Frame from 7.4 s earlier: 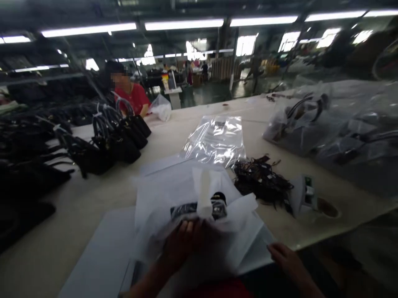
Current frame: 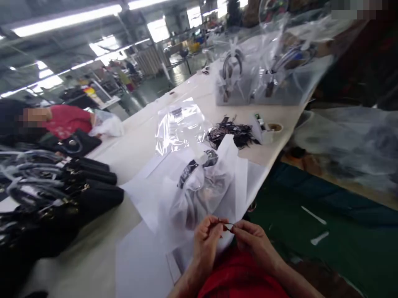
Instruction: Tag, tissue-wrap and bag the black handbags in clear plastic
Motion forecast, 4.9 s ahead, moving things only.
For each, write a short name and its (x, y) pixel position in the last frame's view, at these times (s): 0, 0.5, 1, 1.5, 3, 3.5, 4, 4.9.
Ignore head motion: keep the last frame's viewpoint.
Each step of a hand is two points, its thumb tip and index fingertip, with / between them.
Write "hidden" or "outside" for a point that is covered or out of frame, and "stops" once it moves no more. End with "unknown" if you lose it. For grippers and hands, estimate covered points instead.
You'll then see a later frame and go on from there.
black handbag in white tissue wrap: (200, 195) (200, 195) (199, 196) (197, 197) hidden hidden (196, 196) (195, 182)
dark hang tag with string: (228, 228) (202, 210) (195, 207) (186, 207) hidden hidden (202, 214) (193, 221)
left hand: (224, 225)/(227, 226) (183, 202)/(176, 190) (203, 230)/(206, 217) (171, 200)/(179, 198) unknown
right hand: (235, 229)/(233, 236) (203, 209)/(205, 217) (193, 204)/(193, 206) (178, 201)/(178, 202) unknown

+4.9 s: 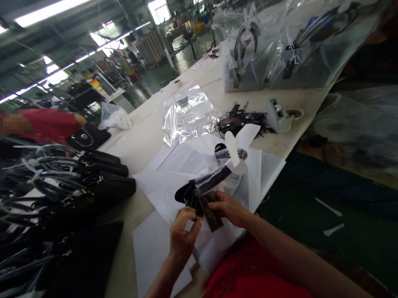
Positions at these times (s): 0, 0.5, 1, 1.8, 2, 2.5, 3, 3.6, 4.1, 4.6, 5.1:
black handbag in white tissue wrap: (213, 184) (213, 184) (213, 184) (213, 184) (213, 184) (213, 184) (213, 184) (213, 184) (213, 184) (212, 178) (211, 193)
dark hang tag with string: (211, 212) (209, 212) (213, 206) (198, 178) (194, 176) (196, 173) (194, 174) (193, 180) (191, 187) (187, 215) (231, 214)
left hand: (198, 217)/(197, 222) (202, 223)/(199, 224) (206, 215)/(202, 212) (203, 206)/(202, 198) (199, 202)/(199, 194) (196, 197)/(196, 184) (197, 196)/(195, 182) (194, 189)/(193, 186) (190, 193)/(191, 191) (179, 228)/(180, 224) (238, 233)/(238, 228)
right hand: (207, 206)/(209, 202) (211, 220)/(207, 216) (211, 204)/(211, 201) (195, 186)/(199, 187) (195, 182)/(198, 186) (198, 195)/(195, 189) (192, 197)/(192, 194) (193, 197)/(194, 194) (196, 200)/(198, 200) (200, 189)/(201, 188) (196, 188)/(204, 190)

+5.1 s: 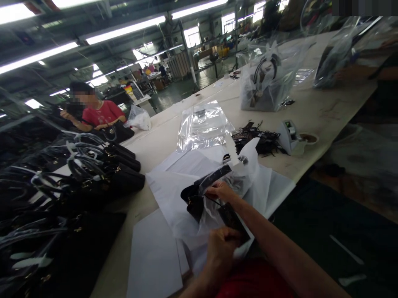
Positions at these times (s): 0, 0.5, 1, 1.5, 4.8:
black handbag in white tissue wrap: (216, 197) (222, 194) (220, 194) (218, 197) (178, 185)
dark hang tag with string: (233, 222) (222, 220) (225, 215) (227, 213) hidden
left hand: (238, 241)/(238, 237) (206, 200)/(203, 190) (200, 200)/(196, 191) (197, 225)/(201, 232) (201, 287)/(204, 274)
right hand: (204, 189)/(210, 193) (206, 203)/(204, 202) (214, 205)/(211, 201) (222, 206)/(219, 201) (179, 281)/(166, 277)

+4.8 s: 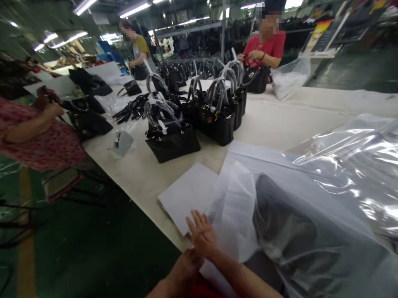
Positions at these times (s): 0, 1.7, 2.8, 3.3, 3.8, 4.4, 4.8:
black handbag in white tissue wrap: (305, 244) (305, 244) (302, 220) (307, 214) (312, 209) stops
stiff white paper sheet: (190, 195) (229, 181) (311, 222) hidden hidden hidden (323, 209)
clear plastic bag: (354, 166) (354, 166) (354, 166) (374, 170) (344, 172) (359, 179) (363, 176)
left hand: (193, 265)/(201, 263) (197, 144)/(204, 141) (287, 228)/(318, 209) unknown
right hand: (189, 239)/(186, 224) outside/(388, 199) outside/(392, 220) (346, 189)/(337, 189) (319, 189)/(316, 193) (324, 200)/(328, 203) (334, 191)/(340, 202)

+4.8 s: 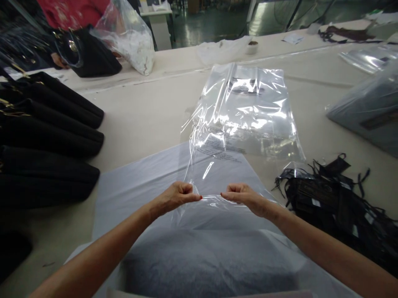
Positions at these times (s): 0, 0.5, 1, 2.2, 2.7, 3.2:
clear plastic bag: (235, 141) (237, 139) (228, 159) (214, 173) (213, 185) (211, 203)
left hand: (203, 200)/(184, 197) (169, 184)/(174, 185) (141, 194)/(144, 194) (140, 222)/(139, 220) unknown
right hand: (221, 197)/(233, 200) (227, 195)/(231, 199) (250, 195)/(249, 197) (280, 220)/(279, 224) unknown

